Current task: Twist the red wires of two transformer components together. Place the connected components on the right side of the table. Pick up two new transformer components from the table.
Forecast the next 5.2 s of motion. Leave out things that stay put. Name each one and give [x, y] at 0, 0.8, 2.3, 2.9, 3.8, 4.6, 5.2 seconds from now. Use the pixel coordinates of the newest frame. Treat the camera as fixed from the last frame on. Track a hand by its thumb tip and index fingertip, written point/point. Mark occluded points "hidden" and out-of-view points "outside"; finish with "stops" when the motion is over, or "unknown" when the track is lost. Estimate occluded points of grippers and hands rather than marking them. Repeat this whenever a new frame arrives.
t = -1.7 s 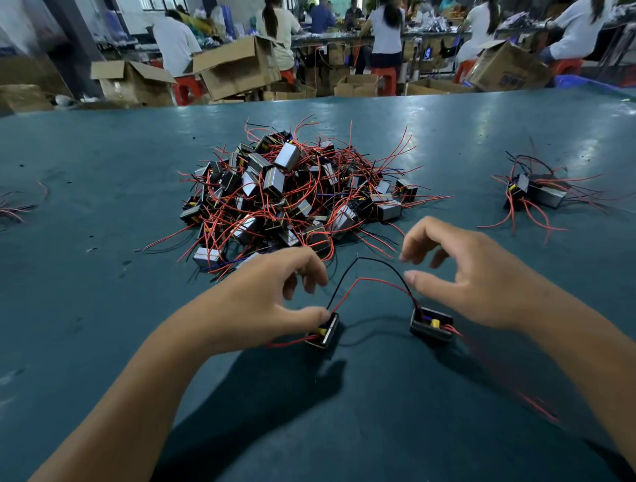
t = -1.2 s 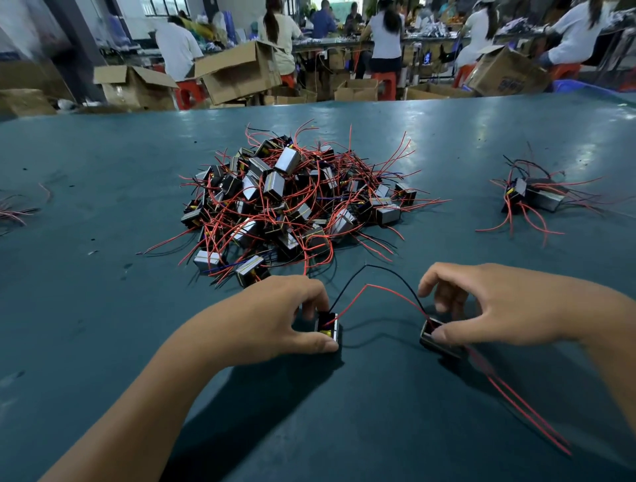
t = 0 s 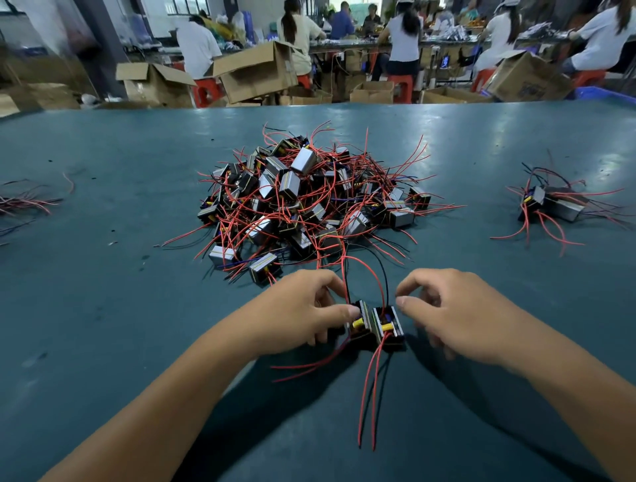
small black transformer with red and black wires: [362, 321] [374, 328] hidden [495, 195] stops
small black transformer with red and black wires: [389, 326] [388, 315] hidden [534, 178] stops
small black and silver transformer with wires: [418, 199] [418, 199] [418, 199] [415, 190] [408, 172] [376, 287] [380, 315]
small black and silver transformer with wires: [401, 218] [401, 218] [401, 218] [401, 218] [379, 238] [380, 260] [380, 260]
left hand: [359, 310]/[349, 300] [364, 318]/[356, 320] [351, 284]/[372, 272] [351, 283]/[377, 279] [355, 257]/[349, 235] [365, 274]/[366, 240] [357, 304]/[357, 304]
right hand: [395, 299]/[398, 305] [362, 339]/[379, 305] [487, 182]/[508, 172] [428, 165]/[421, 170] [428, 183]/[403, 165] [391, 280]/[367, 281] [416, 248]/[376, 309]

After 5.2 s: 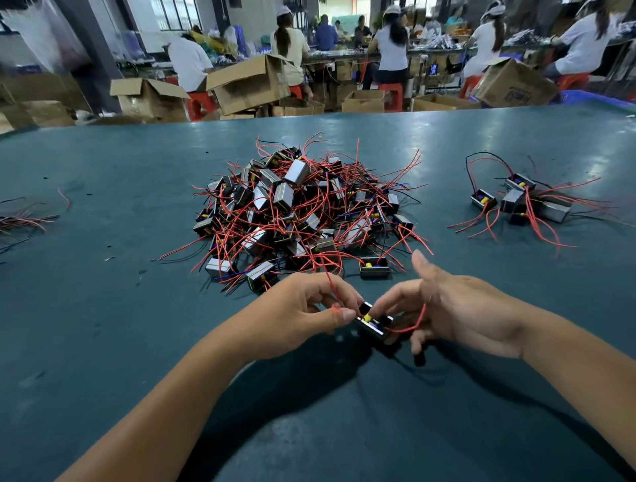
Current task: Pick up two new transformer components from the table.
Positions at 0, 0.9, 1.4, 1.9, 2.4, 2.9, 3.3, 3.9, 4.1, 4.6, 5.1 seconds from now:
small black and silver transformer with wires: [376, 322] [350, 323] [351, 338] [353, 342] [355, 342] [358, 342] [361, 343] [361, 339] [366, 337] [323, 334] [309, 330]
small black and silver transformer with wires: [375, 266] [375, 266] [375, 266] [375, 266] [375, 266] [375, 266] [375, 266] [375, 266] [375, 266] [381, 274] [413, 286]
left hand: [352, 313]/[352, 313] [349, 313]/[357, 306] [350, 326]/[356, 324] [359, 329]/[365, 322] [359, 329]/[359, 324] [362, 335]/[364, 332] [363, 331]/[361, 329] [366, 333]/[378, 328] [365, 333]/[382, 327] [332, 324]/[344, 321] [316, 322]/[326, 317]
right hand: [408, 255]/[371, 316] [398, 298]/[383, 300] [405, 304]/[397, 308] [395, 290]/[380, 291] [391, 305]/[387, 301] [391, 301]/[393, 311] [394, 294]/[391, 294] [391, 284]/[390, 285] [391, 280]/[384, 280] [382, 284]/[386, 275] [404, 272]/[438, 282]

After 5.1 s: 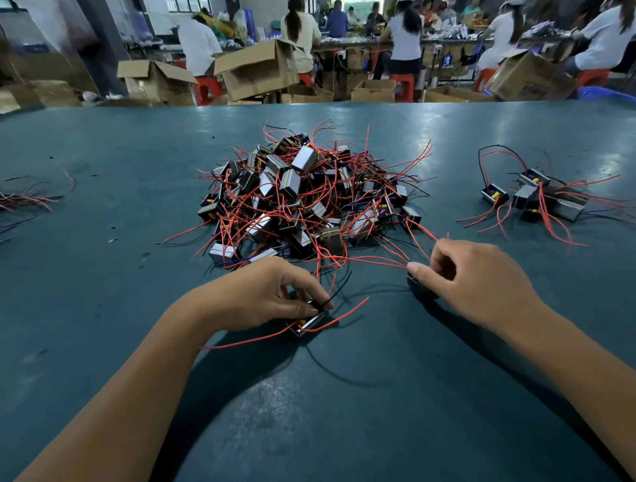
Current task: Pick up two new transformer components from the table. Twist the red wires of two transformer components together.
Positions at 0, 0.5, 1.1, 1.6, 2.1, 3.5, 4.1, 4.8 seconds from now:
small black and silver transformer with wires: [419, 278] [437, 271] [410, 315] [409, 313] [408, 302] [412, 299] [407, 301] [401, 307]
left hand: [318, 311]/[329, 307] [315, 302]/[328, 299] [314, 304]/[339, 292] [306, 229]/[323, 236] [367, 317]/[319, 312] [394, 304]/[379, 296] [368, 291]/[364, 293] [368, 285]/[362, 291]
right hand: [410, 264]/[445, 276] [432, 246]/[454, 264] [431, 260]/[423, 257] [394, 313]/[389, 287] [398, 304]/[402, 299] [402, 303]/[396, 298] [409, 301]/[407, 306] [382, 290]/[382, 298]

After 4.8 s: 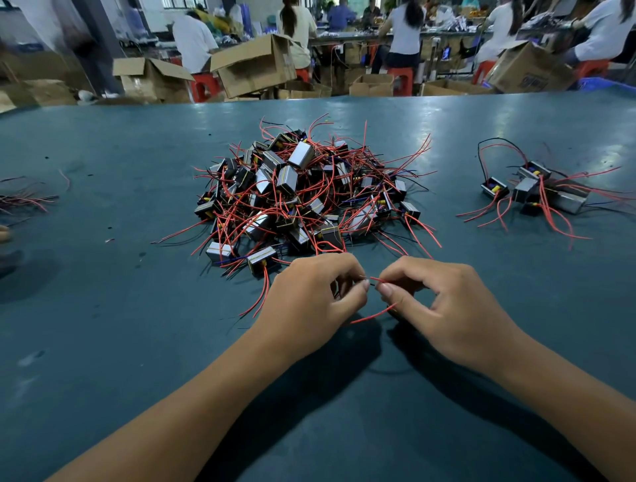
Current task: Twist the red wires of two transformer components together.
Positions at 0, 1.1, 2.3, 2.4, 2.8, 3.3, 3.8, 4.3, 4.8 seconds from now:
small black and silver transformer with wires: hidden [319, 310] [324, 310] [325, 310] [327, 309] [321, 307] [330, 317] [336, 314] [344, 299]
small black and silver transformer with wires: [401, 303] [416, 306] [416, 307] [415, 308] [415, 306] [414, 308] [405, 315] [409, 309] [417, 305]
left hand: [367, 281]/[362, 287] [332, 256]/[333, 259] [329, 302]/[332, 301] [328, 303]/[331, 300] [327, 304]/[330, 302] [335, 290]/[330, 284] [342, 301]/[346, 296] [344, 290]/[353, 286] [359, 303]/[368, 295]
right hand: [381, 287]/[382, 294] [398, 269]/[397, 279] [423, 316]/[411, 284] [425, 315]/[409, 286] [413, 312]/[409, 294] [423, 297]/[412, 289] [409, 299]/[356, 283] [421, 304]/[363, 297] [446, 291]/[435, 277]

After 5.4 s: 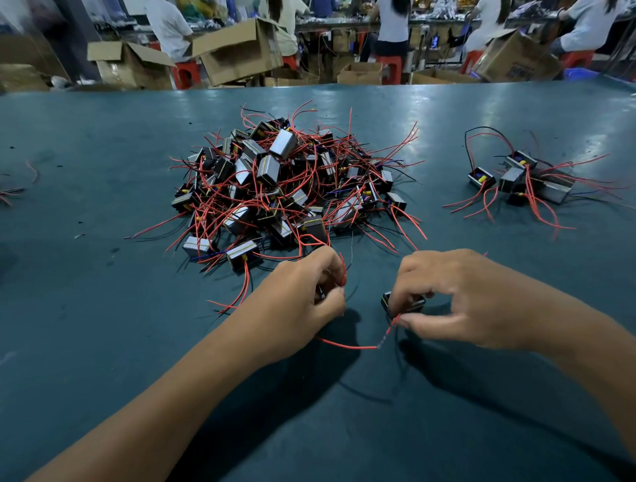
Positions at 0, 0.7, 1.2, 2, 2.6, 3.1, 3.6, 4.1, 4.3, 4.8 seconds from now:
small black and silver transformer with wires: [322, 294] [323, 290] [319, 289] [323, 291] [327, 292] [328, 296] [319, 314] [320, 316] [321, 316] [316, 311]
small black and silver transformer with wires: [402, 302] [398, 303] [392, 304] [399, 315] [398, 317] [394, 316] [395, 318] [396, 320] hidden hidden
left hand: [343, 290]/[341, 288] [342, 287]/[340, 286] [349, 275]/[342, 288] [355, 281]/[355, 293] [361, 286]/[358, 299] [362, 291]/[362, 301] [355, 260]/[350, 256] [348, 270]/[347, 274] [346, 273]/[346, 279] [339, 278]/[338, 294]
right hand: [398, 320]/[392, 318] [367, 297]/[342, 276] [370, 275]/[350, 258] [369, 267]/[370, 270] [368, 263]/[366, 266] [363, 271]/[363, 274] [361, 271]/[363, 281] [360, 275]/[362, 282] [358, 277]/[363, 285] [353, 284]/[359, 292]

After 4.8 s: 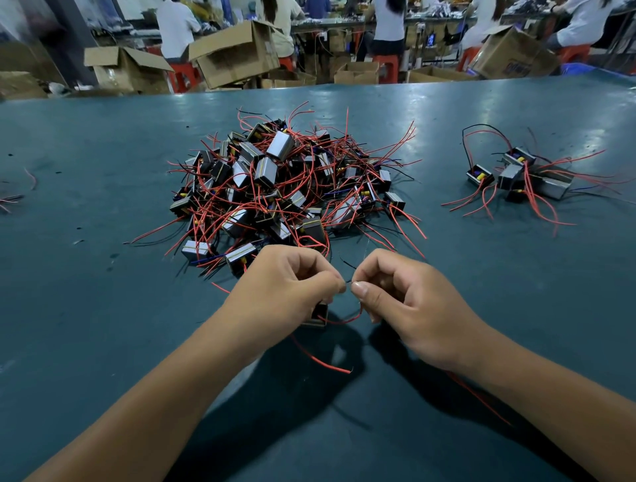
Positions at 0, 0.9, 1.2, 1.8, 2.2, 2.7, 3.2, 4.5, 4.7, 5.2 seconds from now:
small black and silver transformer with wires: [316, 314] [310, 317] [309, 318] [313, 320] [317, 319] [314, 317] [310, 320] [308, 334] stops
left hand: [338, 280]/[337, 296] [344, 275]/[355, 263] [348, 277]/[350, 271] [356, 284]/[345, 302] [337, 280]/[347, 279] [344, 267]/[345, 270] [346, 294]/[342, 294] [346, 277]/[342, 273] stops
right hand: [352, 286]/[358, 294] [358, 291]/[365, 300] [356, 295]/[364, 302] [356, 292]/[362, 299] [361, 278]/[369, 289] [359, 288]/[366, 296] [350, 300]/[358, 306] [358, 288]/[364, 298] stops

